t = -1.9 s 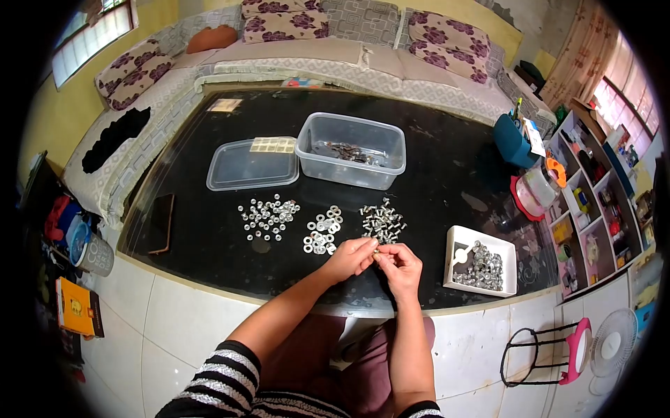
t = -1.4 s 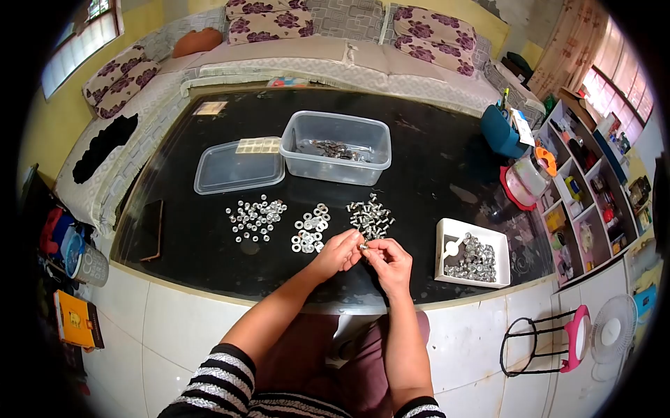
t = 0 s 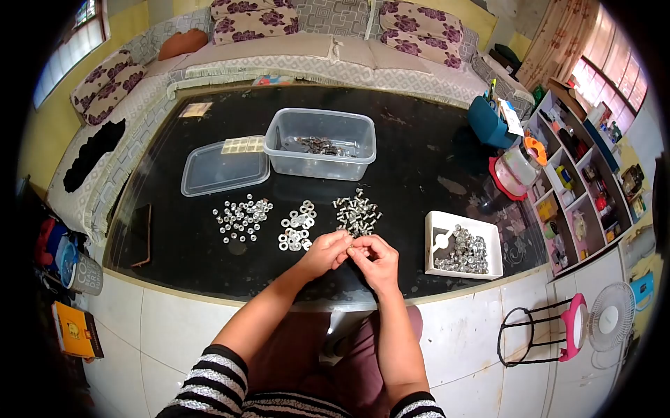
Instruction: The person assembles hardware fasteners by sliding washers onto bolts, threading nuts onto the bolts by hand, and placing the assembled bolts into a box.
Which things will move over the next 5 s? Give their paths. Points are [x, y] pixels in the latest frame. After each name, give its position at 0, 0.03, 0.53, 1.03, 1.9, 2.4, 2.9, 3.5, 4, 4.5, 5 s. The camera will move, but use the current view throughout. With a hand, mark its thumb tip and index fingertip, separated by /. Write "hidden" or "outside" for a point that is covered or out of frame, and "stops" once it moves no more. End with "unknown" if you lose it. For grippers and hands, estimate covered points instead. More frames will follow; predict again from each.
small silver bolt: hidden hidden hidden [349, 247] hidden hidden [350, 246] [350, 245] [351, 246] [362, 241] [373, 236]

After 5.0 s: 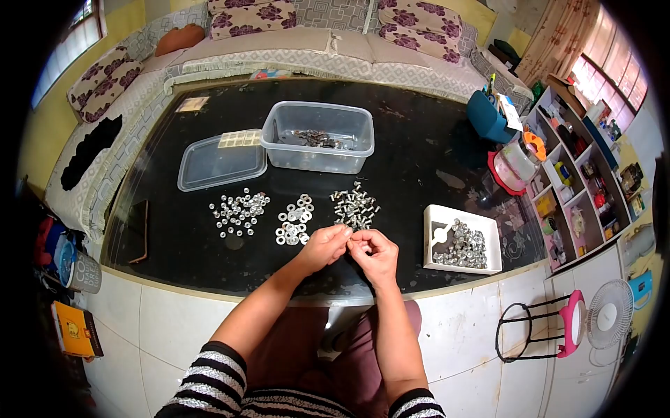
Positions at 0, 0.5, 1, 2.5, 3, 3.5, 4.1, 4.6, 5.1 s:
small silver bolt: hidden hidden hidden hidden hidden [463, 225] [362, 242] [323, 254] [326, 255]
small silver nut: hidden hidden hidden hidden hidden hidden [360, 243] [324, 250] [323, 252]
flat silver washer: hidden hidden hidden hidden hidden hidden [362, 242] [324, 253] [325, 254]
left hand: [347, 228]/[342, 245] [345, 225]/[343, 235] [345, 243]/[346, 235] [344, 237]/[344, 234] [379, 243]/[379, 241] [376, 243]/[377, 239] [353, 250]/[360, 237] [320, 249]/[323, 247] [322, 249]/[323, 249]
right hand: [350, 243]/[353, 238] [385, 227]/[387, 222] [382, 228]/[383, 221] [425, 242]/[426, 234] [462, 236]/[465, 230] [465, 228]/[470, 227] [367, 242]/[370, 236] [325, 258]/[329, 245] [329, 256]/[328, 248]

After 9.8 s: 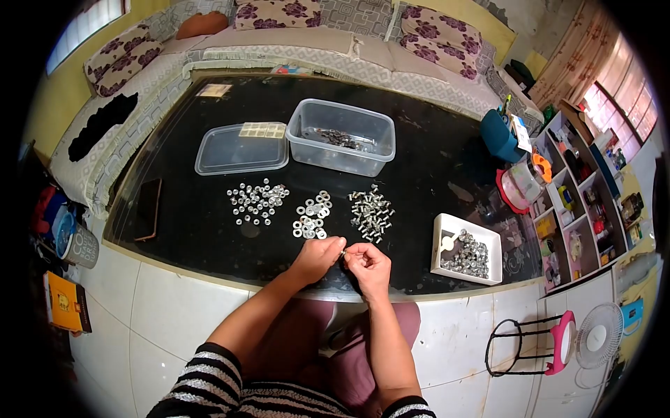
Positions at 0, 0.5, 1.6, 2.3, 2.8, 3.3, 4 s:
small silver nut: [342, 252] [346, 250] [342, 252] [342, 251] [342, 251] [321, 234] [234, 203]
left hand: [340, 243]/[336, 252] [341, 243]/[337, 253] [339, 244]/[336, 251] [341, 245]/[335, 252] [341, 245]/[336, 253] [316, 232]/[318, 232] [232, 209]/[232, 198]

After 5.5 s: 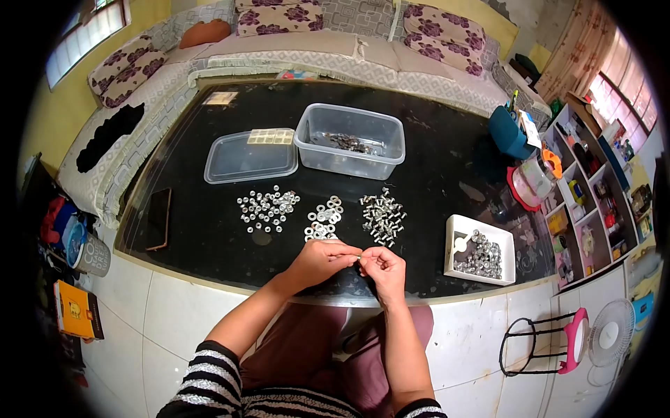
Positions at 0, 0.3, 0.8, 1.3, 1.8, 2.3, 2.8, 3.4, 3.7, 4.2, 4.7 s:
small silver bolt: [359, 258] [362, 254] [378, 252] hidden hidden hidden hidden hidden hidden hidden hidden
flat silver washer: [360, 258] [346, 231] hidden hidden hidden hidden hidden hidden hidden hidden hidden
silver bolt with washer and nut: hidden hidden hidden hidden hidden [476, 235] [475, 226] [356, 244] stops
left hand: [352, 261]/[358, 252] [344, 235]/[346, 227] [342, 240]/[346, 230] [346, 243]/[351, 239] [346, 241]/[350, 238] [344, 239]/[350, 237] [346, 240]/[351, 237] [351, 246]/[356, 237] [351, 246]/[353, 240] stops
right hand: [362, 258]/[362, 256] [368, 255]/[368, 253] [382, 254]/[383, 250] [408, 236]/[408, 237] [432, 246]/[434, 241] [479, 240]/[480, 237] [480, 228]/[482, 230] [358, 246]/[359, 242] [358, 248]/[362, 237] [362, 247]/[363, 240] [361, 247]/[360, 245]

